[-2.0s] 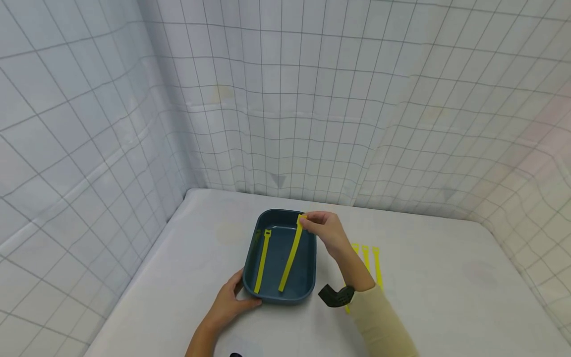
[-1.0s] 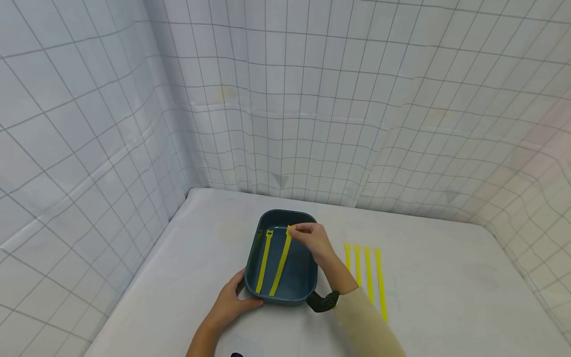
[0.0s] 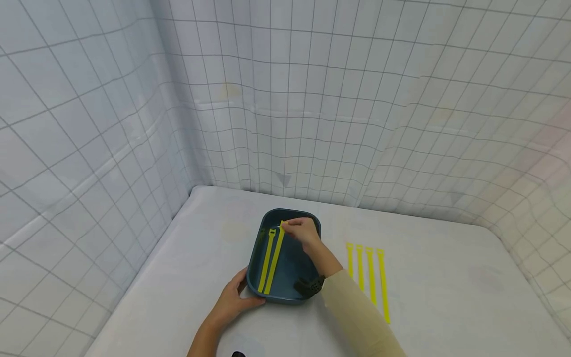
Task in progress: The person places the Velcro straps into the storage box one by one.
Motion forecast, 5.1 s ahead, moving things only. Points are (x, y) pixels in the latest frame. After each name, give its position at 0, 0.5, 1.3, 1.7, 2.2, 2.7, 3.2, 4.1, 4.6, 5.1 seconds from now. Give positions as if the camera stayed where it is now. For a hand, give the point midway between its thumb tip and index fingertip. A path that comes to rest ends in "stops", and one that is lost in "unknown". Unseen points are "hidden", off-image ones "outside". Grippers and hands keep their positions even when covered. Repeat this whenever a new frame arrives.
right hand: (274, 224) (272, 228) (271, 230) (269, 229) (270, 231) (269, 232) (269, 232) (276, 221) (287, 218) (300, 218)

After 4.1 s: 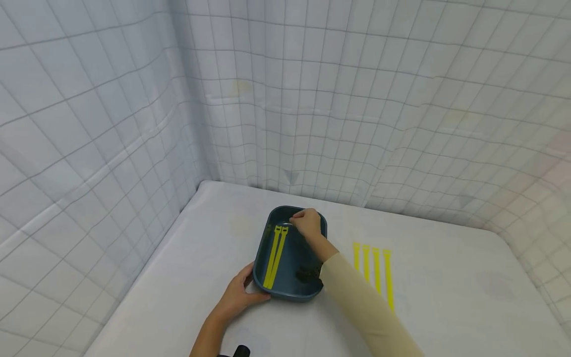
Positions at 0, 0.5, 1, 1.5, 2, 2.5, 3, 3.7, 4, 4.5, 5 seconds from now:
right hand: (283, 219) (294, 216) (308, 216) (324, 215) (333, 224) (339, 232) (348, 236) (357, 238) (358, 239) (353, 237) (350, 238)

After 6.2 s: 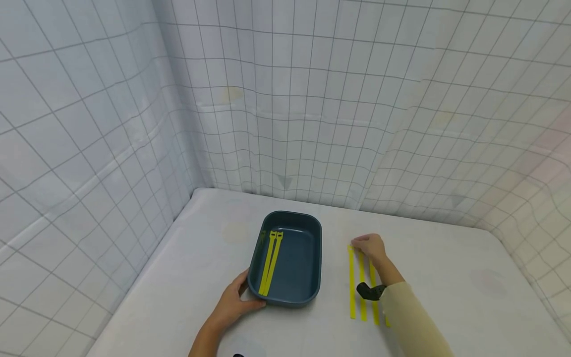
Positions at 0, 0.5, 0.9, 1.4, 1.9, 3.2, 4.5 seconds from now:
right hand: (344, 242) (341, 249) (342, 251) (342, 250) (344, 248) (353, 241) (365, 242)

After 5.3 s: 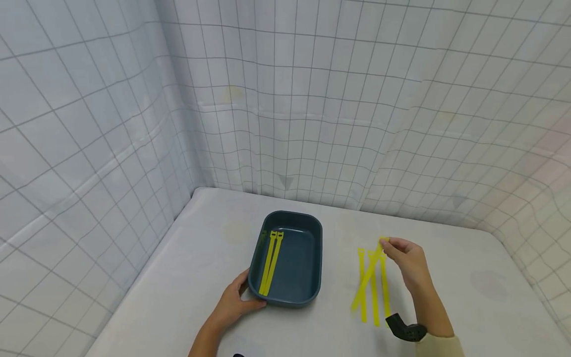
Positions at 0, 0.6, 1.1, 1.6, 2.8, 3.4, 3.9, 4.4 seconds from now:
yellow Velcro strap: (367, 276) (368, 257) (358, 232) (344, 230) (299, 252) (288, 261) (282, 261) (282, 261)
right hand: (371, 241) (371, 225) (365, 203) (350, 200) (300, 219) (289, 228) (282, 228) (282, 228)

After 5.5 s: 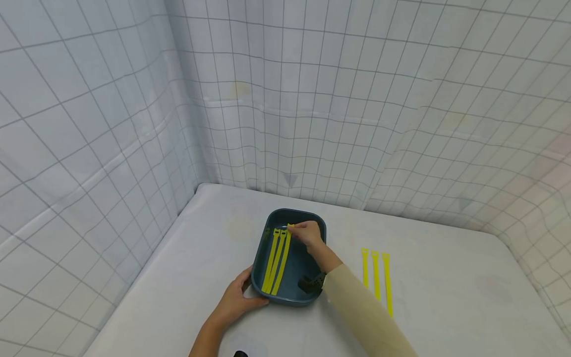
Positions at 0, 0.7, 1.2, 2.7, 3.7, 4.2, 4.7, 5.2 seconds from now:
right hand: (281, 228) (282, 230) (282, 234) (284, 231) (286, 225) (300, 223) (315, 221) (330, 225)

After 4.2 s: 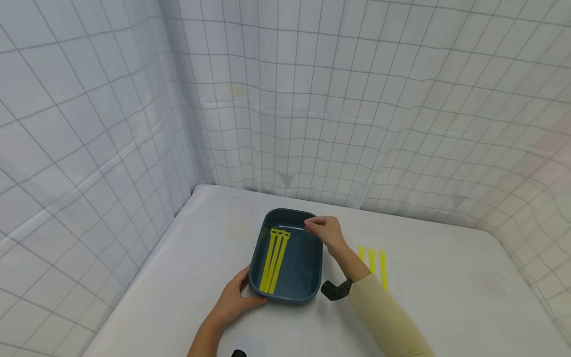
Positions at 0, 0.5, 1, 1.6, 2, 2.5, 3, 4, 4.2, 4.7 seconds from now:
right hand: (297, 222) (311, 220) (326, 224) (339, 234) (347, 240) (355, 242) (359, 242) (354, 242) (353, 244) (352, 249)

